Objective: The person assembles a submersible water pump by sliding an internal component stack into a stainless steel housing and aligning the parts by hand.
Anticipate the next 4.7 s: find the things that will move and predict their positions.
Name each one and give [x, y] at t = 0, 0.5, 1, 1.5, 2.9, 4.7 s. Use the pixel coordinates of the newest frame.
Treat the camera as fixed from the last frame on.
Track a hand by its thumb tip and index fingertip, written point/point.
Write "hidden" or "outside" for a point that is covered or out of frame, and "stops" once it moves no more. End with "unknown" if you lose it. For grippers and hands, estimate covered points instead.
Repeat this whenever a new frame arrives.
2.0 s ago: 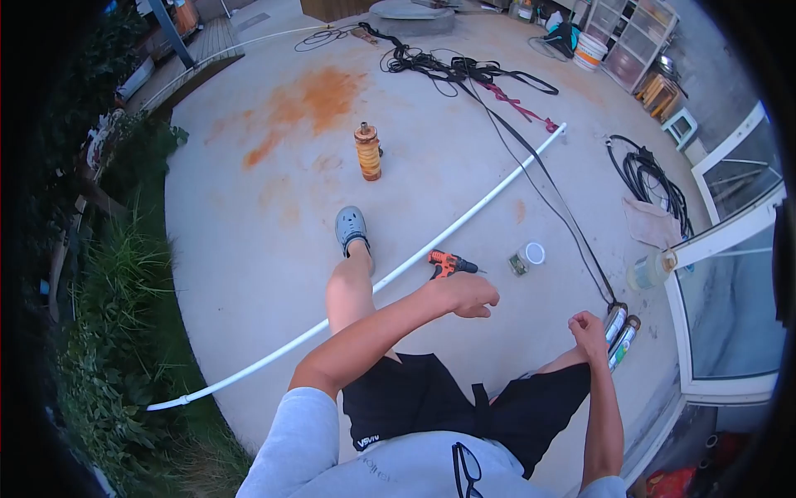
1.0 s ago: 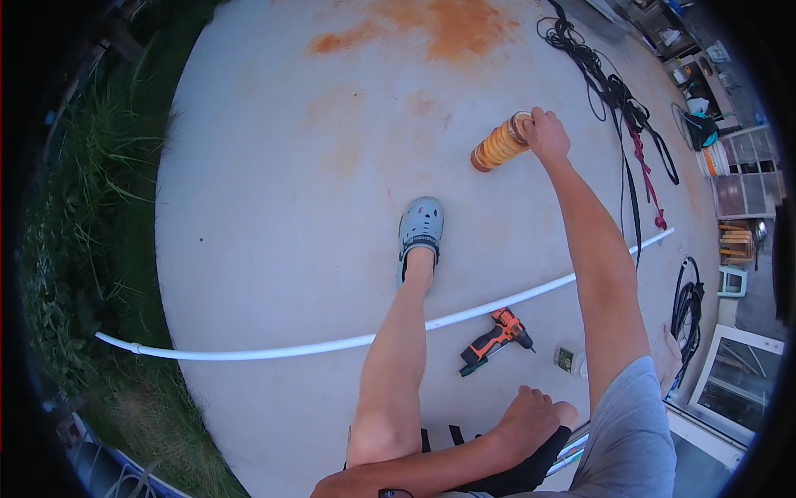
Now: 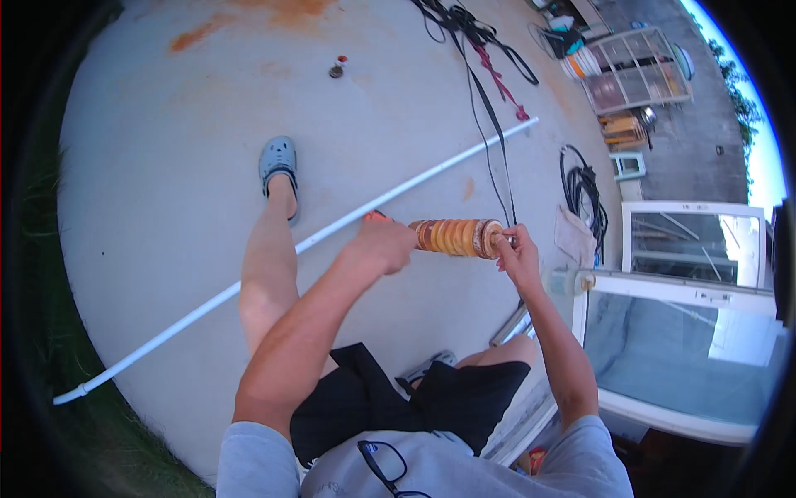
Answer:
rusty orange impeller stack: [455, 238] [450, 309] [491, 335] [530, 370] [526, 360] [462, 359]
left hand: [402, 263]/[395, 254] [404, 256]/[403, 247] [427, 281]/[408, 285] [581, 424]/[578, 361] [577, 323]/[563, 321] [517, 335]/[499, 334]
right hand: [499, 236]/[503, 236] [472, 313]/[477, 314] [532, 375]/[532, 372] [520, 389]/[522, 379] [511, 413]/[509, 411] [441, 384]/[439, 385]

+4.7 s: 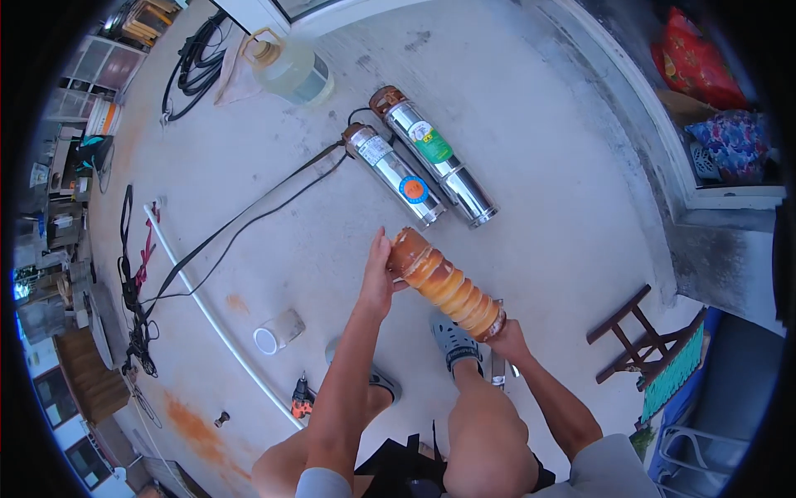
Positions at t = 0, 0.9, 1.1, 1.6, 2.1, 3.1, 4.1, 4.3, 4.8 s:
rusty orange impeller stack: [445, 285] [480, 301] [479, 297] [448, 287] [461, 298] [423, 286] [376, 295] [347, 277] [371, 303]
steel pump housing with orange-blue sticker and strap: [396, 174] [384, 169] [351, 170] [347, 207] [355, 225] [384, 265] [378, 292] [351, 278] [374, 302]
left hand: [379, 235]/[394, 236] [382, 150]/[388, 161] [323, 156]/[349, 146] [314, 200]/[346, 187] [340, 227]/[364, 217] [353, 267]/[390, 249] [346, 299]/[369, 274] [336, 281]/[353, 261] [347, 304]/[369, 278]
right hand: [474, 337]/[482, 324] [488, 358]/[496, 348] [494, 358]/[512, 341] [486, 358]/[507, 322] [501, 346]/[514, 337] [429, 310]/[440, 279] [377, 310]/[382, 285] [352, 319]/[341, 246] [367, 336]/[353, 272]

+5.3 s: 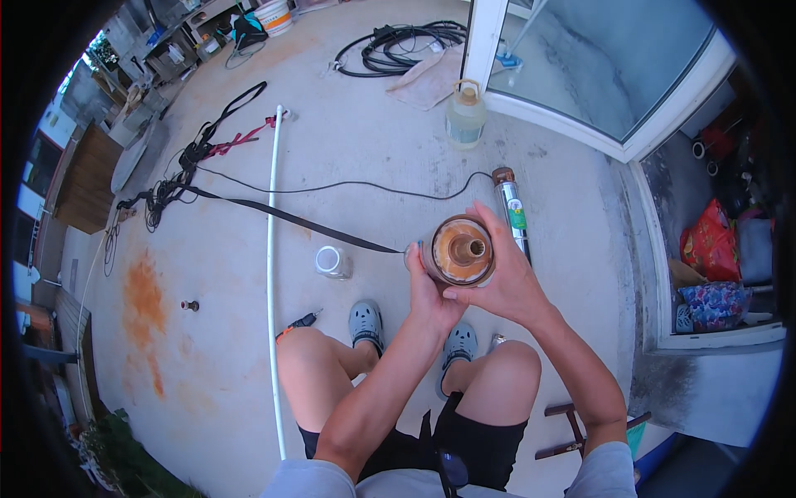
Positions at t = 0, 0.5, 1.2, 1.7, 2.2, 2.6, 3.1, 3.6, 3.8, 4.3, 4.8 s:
rusty orange impeller stack: [463, 250] [502, 233] [622, 145] [545, 193] [498, 221] [476, 227] hidden hidden hidden [604, 206] [398, 225]
steel pump housing with orange-blue sticker and strap: [456, 251] [432, 292] [489, 224] [504, 225] [509, 220] [495, 222] [514, 237] [507, 244] [502, 248] [503, 243] [410, 268]
left hand: [416, 244]/[457, 231] [398, 296]/[403, 288] [396, 223]/[429, 248] [388, 240]/[412, 219] [448, 279]/[443, 220] [445, 276]/[421, 223] [441, 252]/[429, 245] [414, 265]/[406, 252] [408, 264]/[399, 254] [384, 305]/[401, 250] [409, 301]/[396, 241]
right hand: [450, 295]/[478, 202] [459, 295]/[541, 159] [598, 183]/[638, 119] [601, 221]/[583, 203] [566, 211]/[538, 192] [569, 209]/[543, 189] [596, 221]/[573, 203] [615, 220]/[599, 205] [613, 221]/[607, 207] [593, 222]/[617, 197] [390, 271]/[421, 206]

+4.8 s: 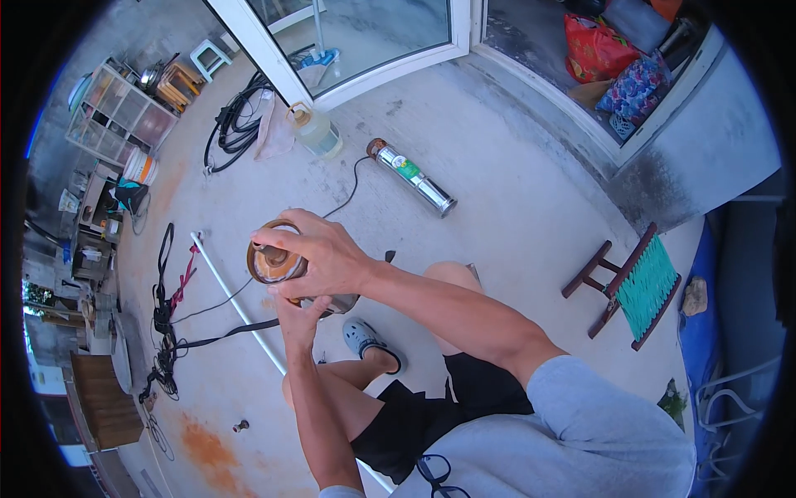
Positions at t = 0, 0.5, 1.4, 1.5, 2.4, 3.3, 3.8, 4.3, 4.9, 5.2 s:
rusty orange impeller stack: [275, 256] [283, 277] [269, 339] [250, 357] hidden hidden hidden hidden [272, 307] [285, 280]
steel pump housing with orange-blue sticker and strap: [305, 276] [312, 286] [294, 314] [300, 327] [291, 308] [297, 316] [301, 329] [294, 357] [302, 299] [313, 279]
steel pump motor with green label and cord: [412, 177] [412, 177] [404, 175] [412, 175] [413, 186] [411, 197] [399, 198] [409, 191] [473, 225] [473, 205]
left hand: [332, 297]/[301, 265] [330, 298]/[294, 264] [320, 335]/[261, 308] [251, 357]/[258, 323] [235, 330]/[229, 308] [224, 337]/[248, 325] [219, 355]/[241, 338] [235, 376]/[250, 351] [319, 311]/[290, 296] [332, 289]/[295, 269]
right hand: [280, 288]/[256, 238] [291, 306]/[256, 266] [410, 192]/[422, 173] [412, 185]/[424, 159] [408, 189]/[415, 164] [386, 186]/[401, 165] [381, 193]/[393, 170] [422, 210]/[435, 170] [474, 253]/[494, 215] [476, 222]/[502, 190]

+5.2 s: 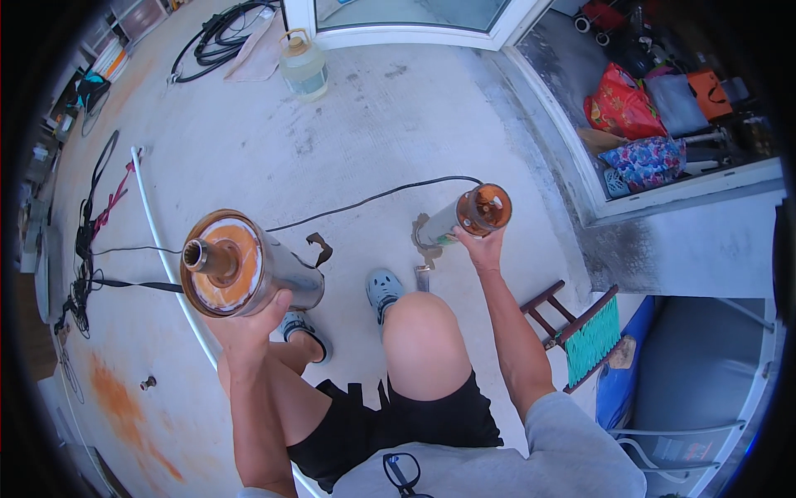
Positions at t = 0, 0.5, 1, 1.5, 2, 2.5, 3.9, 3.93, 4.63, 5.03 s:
rusty orange impeller stack: [224, 264] [224, 255] [205, 267] [205, 261] [181, 256] [160, 291] [206, 322] [211, 325] [300, 342] [386, 375]
steel pump housing with orange-blue sticker and strap: [261, 270] [262, 270] [246, 279] [238, 279] [212, 292] [196, 320] [227, 347] [229, 349] [300, 362] [369, 385]
steel pump motor with green label and cord: [465, 217] [461, 222] [461, 219] [452, 225] [433, 229] [342, 251] [322, 253] stops
left hand: [286, 292]/[239, 248] [284, 284]/[239, 245] [269, 294]/[224, 258] [265, 291]/[219, 249] [243, 289]/[177, 254] [220, 314]/[159, 285] [262, 360]/[197, 306] [265, 361]/[200, 309] [351, 399]/[282, 308] [392, 396]/[361, 322]
right hand: [454, 230]/[491, 205] [448, 233]/[486, 208] [453, 232]/[488, 205] [467, 226]/[496, 183] [456, 220]/[474, 179] [365, 234]/[376, 181] [361, 185]/[363, 181] [365, 191]/[364, 192] [413, 302]/[400, 290] [395, 422]/[388, 372]

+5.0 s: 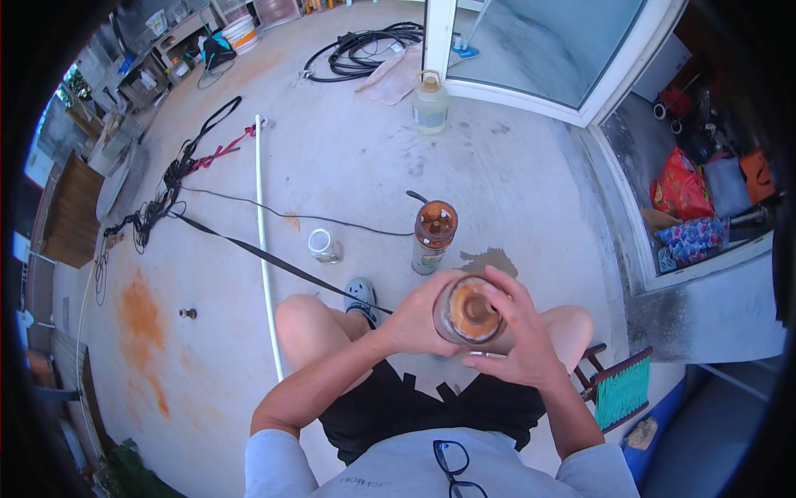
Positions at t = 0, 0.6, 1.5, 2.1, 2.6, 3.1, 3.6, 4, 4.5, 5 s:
rusty orange impeller stack: [474, 310] [462, 267] [468, 187] hidden hidden hidden hidden hidden hidden hidden
steel pump housing with orange-blue sticker and strap: [458, 316] [428, 280] [358, 166] [387, 123] [431, 131] [452, 131] [459, 135] [461, 138] [453, 151] [470, 151]
left hand: [465, 343]/[463, 271] [421, 289]/[416, 238] [319, 159]/[333, 146] [400, 118]/[357, 99] [452, 145]/[400, 98] [465, 159]/[410, 104] [471, 164]/[419, 108] [472, 170]/[426, 108] [478, 164]/[433, 105] [486, 161]/[456, 97]
right hand: [466, 357]/[490, 282] [444, 304]/[448, 243] [473, 200]/[479, 160] [447, 206]/[445, 201] [453, 223]/[451, 209] [450, 219]/[450, 206] [449, 217]/[452, 199] [453, 217]/[456, 202] [496, 182]/[488, 173] [487, 156]/[473, 135]

